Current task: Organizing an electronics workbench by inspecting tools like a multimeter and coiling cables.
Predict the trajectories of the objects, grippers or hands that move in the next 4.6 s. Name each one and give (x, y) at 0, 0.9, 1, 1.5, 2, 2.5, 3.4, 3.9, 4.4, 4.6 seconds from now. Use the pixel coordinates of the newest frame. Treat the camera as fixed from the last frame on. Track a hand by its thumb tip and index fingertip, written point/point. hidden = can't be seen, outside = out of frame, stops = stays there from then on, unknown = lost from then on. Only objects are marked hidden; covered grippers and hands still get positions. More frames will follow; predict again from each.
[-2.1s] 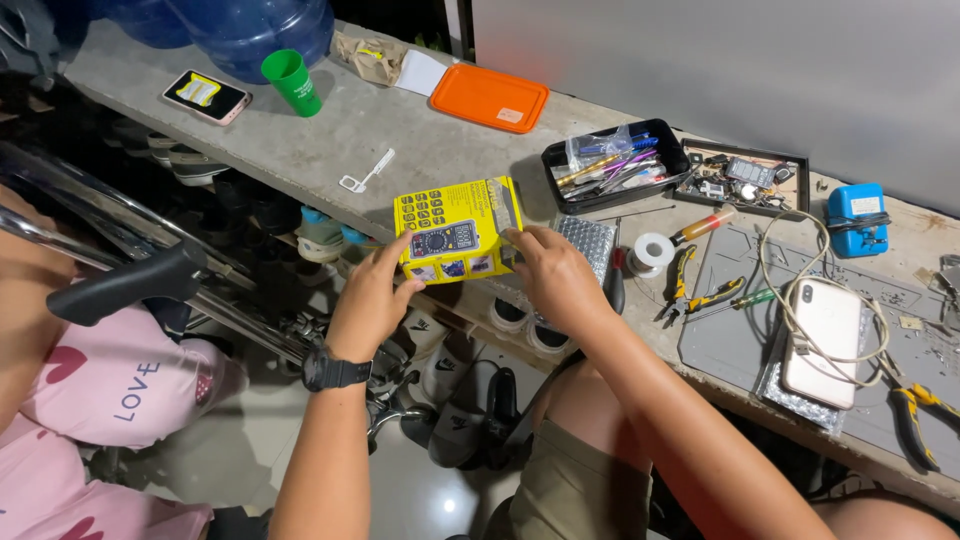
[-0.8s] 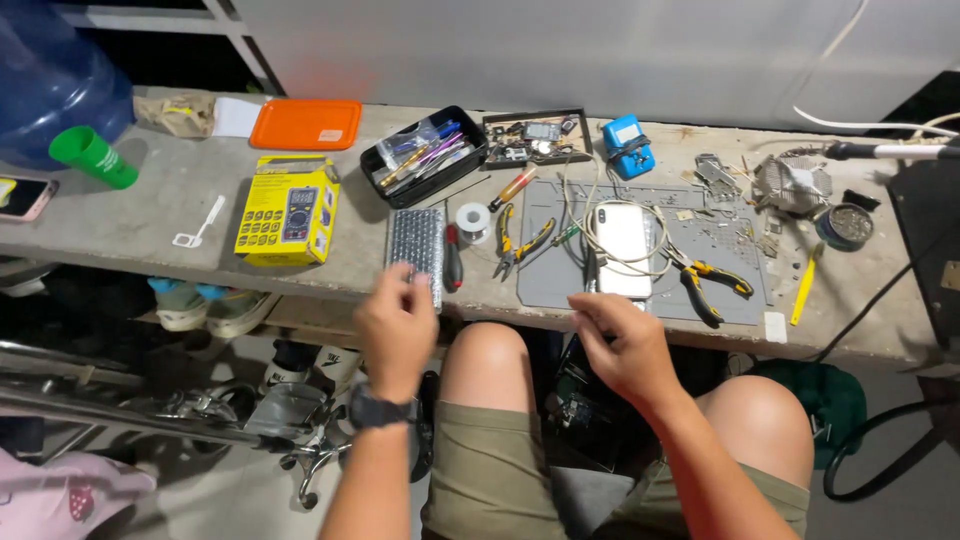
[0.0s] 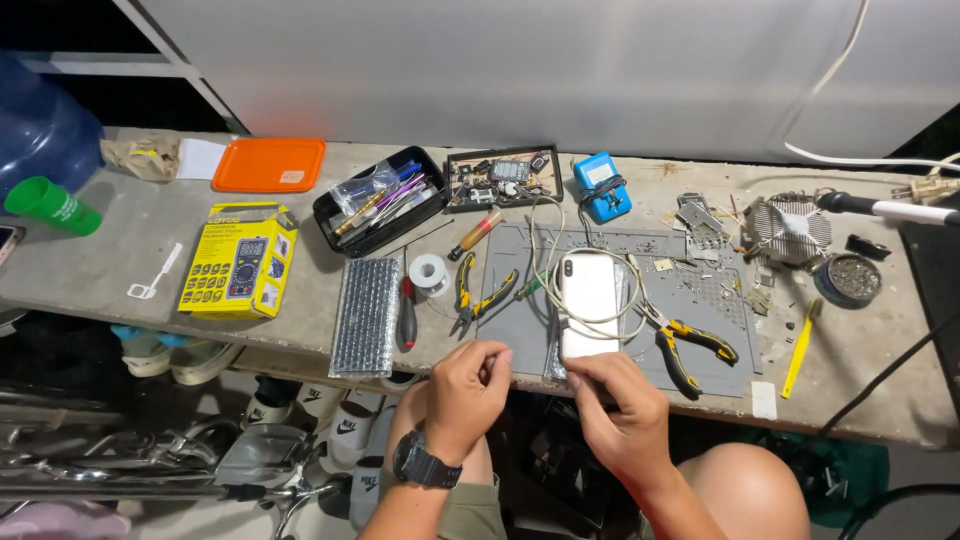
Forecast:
white USB cable: (591, 288) (591, 288) (591, 288) (591, 288) (591, 288) (591, 288) (591, 288) (591, 288) (591, 288) (570, 283)
right hand: (573, 374)/(566, 368) (585, 374)/(580, 367) (586, 375)/(581, 366) (588, 374)/(583, 367) (590, 373)/(583, 366) (591, 373)/(584, 365) (593, 373)/(584, 366) (590, 374)/(584, 366) (597, 351)/(589, 344) (564, 327)/(574, 297)

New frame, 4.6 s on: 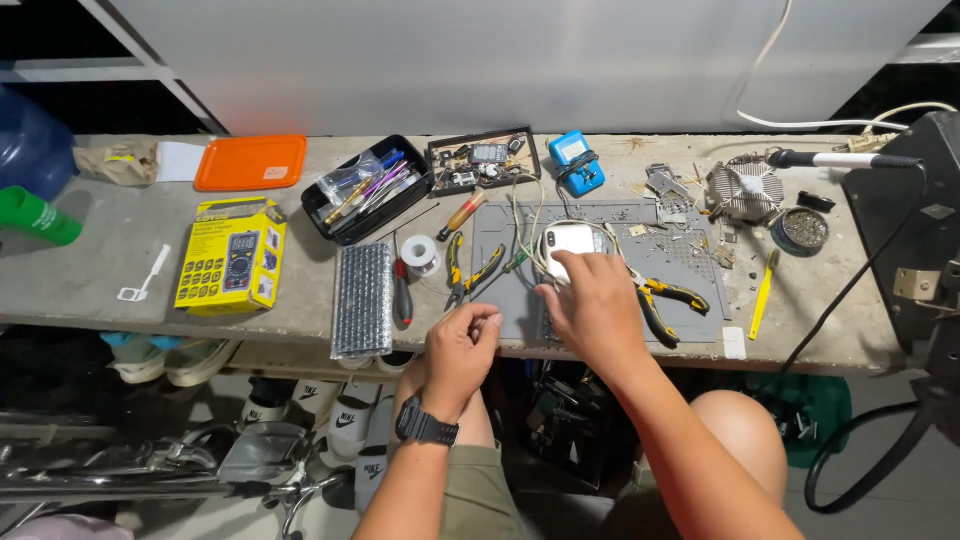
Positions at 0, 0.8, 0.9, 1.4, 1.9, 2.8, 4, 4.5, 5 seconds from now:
white USB cable: (552, 249) (572, 210) (602, 199) (653, 185) (645, 138) (382, 387) (307, 489) (296, 433) (400, 446)
left hand: (496, 318)/(497, 316) (496, 321)/(497, 319) (496, 321)/(497, 318) (496, 323)/(498, 321) (496, 321)/(497, 319) (331, 402)/(356, 402) (301, 510)/(290, 462) (239, 466)/(283, 403) (370, 465)/(426, 454)
right hand: (550, 288)/(557, 258) (599, 216)/(595, 200) (611, 204)/(607, 190) (679, 184)/(679, 170) (686, 165)/(687, 148) (464, 416)/(452, 385) (347, 478)/(327, 481) (407, 416)/(417, 418) (447, 389)/(440, 388)

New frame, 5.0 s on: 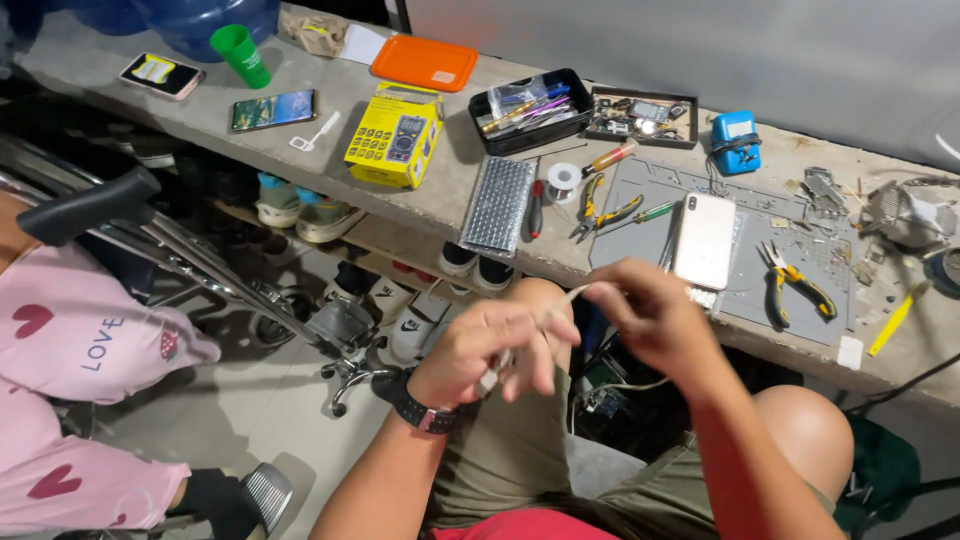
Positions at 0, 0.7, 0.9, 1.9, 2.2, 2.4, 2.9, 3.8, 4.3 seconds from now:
white USB cable: (540, 322) (547, 280) (620, 320) (617, 265) (659, 309) (662, 308) (656, 317) (649, 226) (671, 261)
left hand: (528, 319)/(569, 331) (546, 243)/(567, 236) (608, 309)/(603, 352) (594, 254)/(606, 250) (638, 298)/(642, 302) (635, 306)/(637, 314) (629, 310)/(629, 316) (625, 219)/(629, 199) (643, 267)/(643, 267)
right hand: (592, 291)/(584, 289) (567, 361)/(564, 362) (630, 314)/(625, 304) (699, 336)/(678, 329) (743, 309)/(732, 303) (714, 313)/(701, 307) (687, 328)/(645, 322) (586, 406)/(586, 396) (643, 302)/(661, 306)

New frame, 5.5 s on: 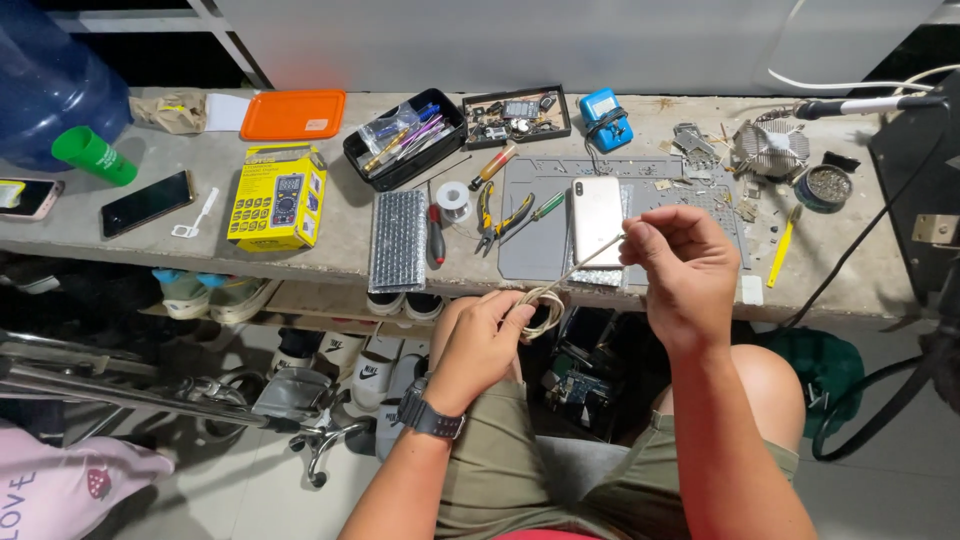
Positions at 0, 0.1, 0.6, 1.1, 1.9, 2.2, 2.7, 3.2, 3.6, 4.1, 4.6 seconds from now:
white USB cable: (540, 310) (541, 310) (537, 317) (520, 301) (350, 218) (362, 209) (354, 219) stops
yellow-black long-nose pliers: (680, 244) (680, 244) (680, 244) (680, 244) (680, 244) (680, 244) (660, 227) (664, 217) (588, 211) (594, 214) (538, 169)
yellow-black cutting pliers: (498, 222) (498, 222) (498, 222) (498, 222) (498, 222) (498, 222) (498, 222) (498, 222) (501, 206) (501, 173) (387, 144)
left hand: (530, 303)/(537, 303) (517, 306)/(526, 313) (521, 302)/(527, 300) (504, 299)/(508, 291) (333, 205)/(329, 201) (345, 199)/(348, 193) (521, 281)/(522, 269) (513, 274)/(515, 260) (501, 227)/(503, 232) (488, 198)/(492, 170) (394, 156)/(389, 134)
right hand: (635, 226)/(647, 219) (626, 232)/(638, 224) (544, 301)/(544, 291) (511, 315)/(507, 303) (514, 300)/(516, 262) (554, 223)/(548, 212) (646, 235)/(651, 212) (661, 243)/(677, 207) (597, 237)/(603, 201) (605, 237)/(606, 203) (541, 203)/(543, 143)

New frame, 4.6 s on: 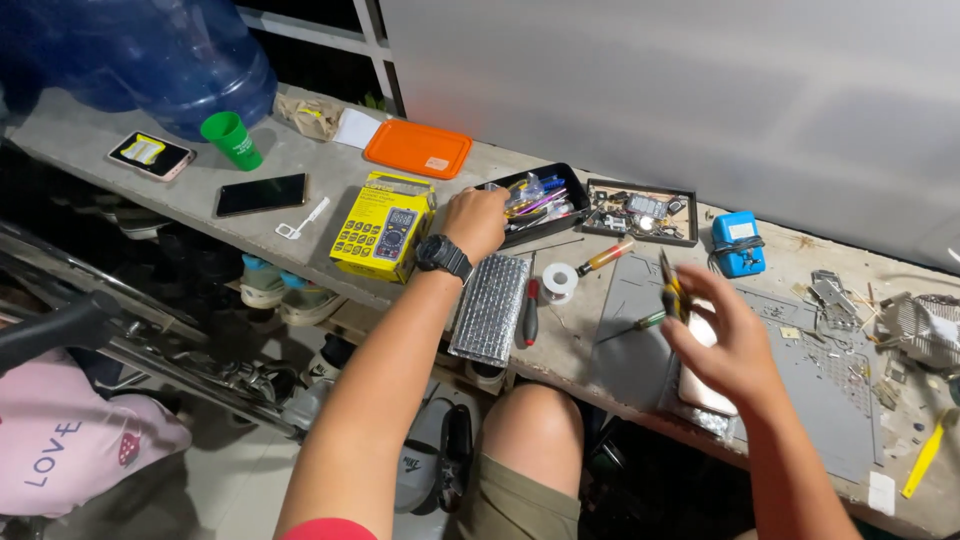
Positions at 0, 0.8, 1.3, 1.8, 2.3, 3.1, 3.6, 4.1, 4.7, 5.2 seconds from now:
yellow-black long-nose pliers: (674, 294) (519, 197) (530, 195) stops
red and black screwdriver: (530, 312) (530, 312) (536, 290) (533, 292) (568, 320) (681, 370) (706, 402) (611, 386) (542, 373) (511, 377)
green screwdriver: (648, 321) (648, 321) (648, 321) hidden hidden hidden (713, 485) (615, 463) (563, 452) hidden
amber-handled screwdriver: (606, 256) (606, 256) (606, 256) (606, 256) (658, 234) (720, 370) (760, 400) (645, 378) (566, 362) (534, 364)
yellow brush: (927, 456) (927, 456) (927, 456) (927, 456) (927, 456) (927, 456) (927, 456) (950, 431) (510, 215) hidden
left hand: (505, 218)/(507, 196) (499, 213)/(490, 184) (550, 315)/(533, 312) (533, 318)/(525, 306) (577, 327)/(585, 314) (696, 377)/(726, 389) (743, 396)/(750, 425) (631, 388)/(644, 401) (554, 371)/(572, 384) (526, 377)/(543, 387)
right hand: (662, 325)/(681, 265) (537, 208)/(508, 191) (649, 297)/(638, 293) (667, 260)/(653, 261) (656, 261)/(665, 245) (735, 394)/(741, 359) (854, 398)/(826, 375) (924, 465)/(951, 456) (552, 217)/(534, 218) (460, 177)/(468, 181)

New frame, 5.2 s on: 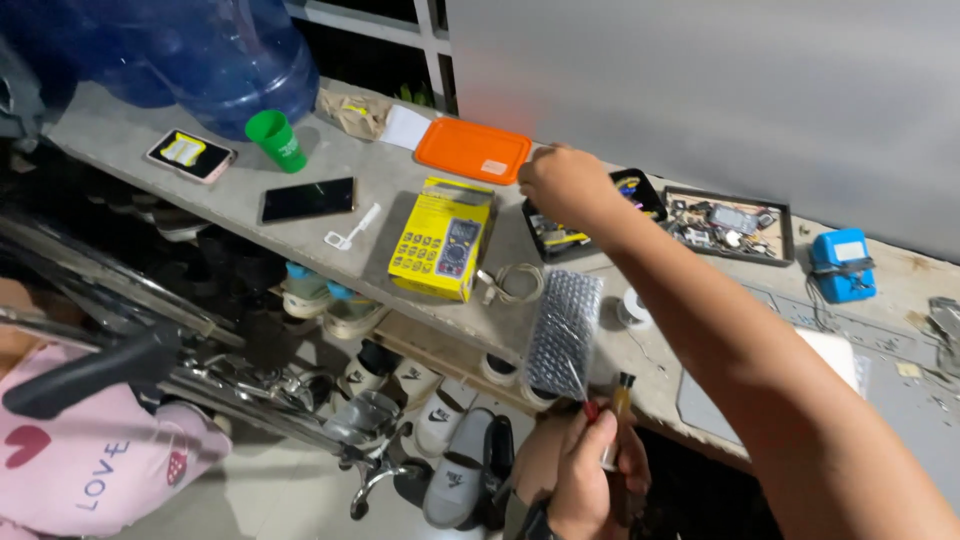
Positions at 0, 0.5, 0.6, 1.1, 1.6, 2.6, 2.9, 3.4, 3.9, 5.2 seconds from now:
yellow multimeter box: (444, 239) (444, 239) (444, 239) (444, 239) (444, 239) (436, 235) (421, 232) (582, 186) (553, 150) (547, 151)
red and black screwdriver: (591, 411) (560, 410) (560, 414) (564, 405) (592, 404) (390, 312) (399, 300) (520, 208) hidden (512, 279)
green screwdriver: hidden hidden hidden (592, 485) (616, 487) (440, 359) (449, 354) (528, 275) (482, 215) hidden
amber-handled screwdriver: (622, 401) (586, 398) (588, 402) (593, 392) (622, 392) (405, 286) (414, 274) (545, 191) (501, 136) hidden
orange plastic lid: (473, 152) (468, 145) (470, 145) (589, 194) (586, 211) stops
white solder wire spool: (633, 309) (633, 309) (633, 309) (633, 309) (633, 309) (633, 309) (633, 309) (633, 309) (633, 309) (682, 372)
left hand: (611, 413)/(630, 424) (572, 414)/(581, 414) (575, 420)/(589, 420) (582, 405)/(605, 413) (609, 405)/(630, 414) (406, 297)/(422, 306) (412, 281)/(433, 306) (545, 196)/(546, 228) (498, 146)/(500, 176) (515, 299)/(506, 296)
right hand: (525, 185)/(532, 189) (497, 170)/(493, 178) (498, 166)/(496, 172) (637, 145)/(604, 149) (620, 174)/(601, 168) (445, 208)/(463, 182) (441, 195)/(455, 172) (618, 166)/(648, 168) (590, 152)/(608, 164) (702, 336)/(670, 326)

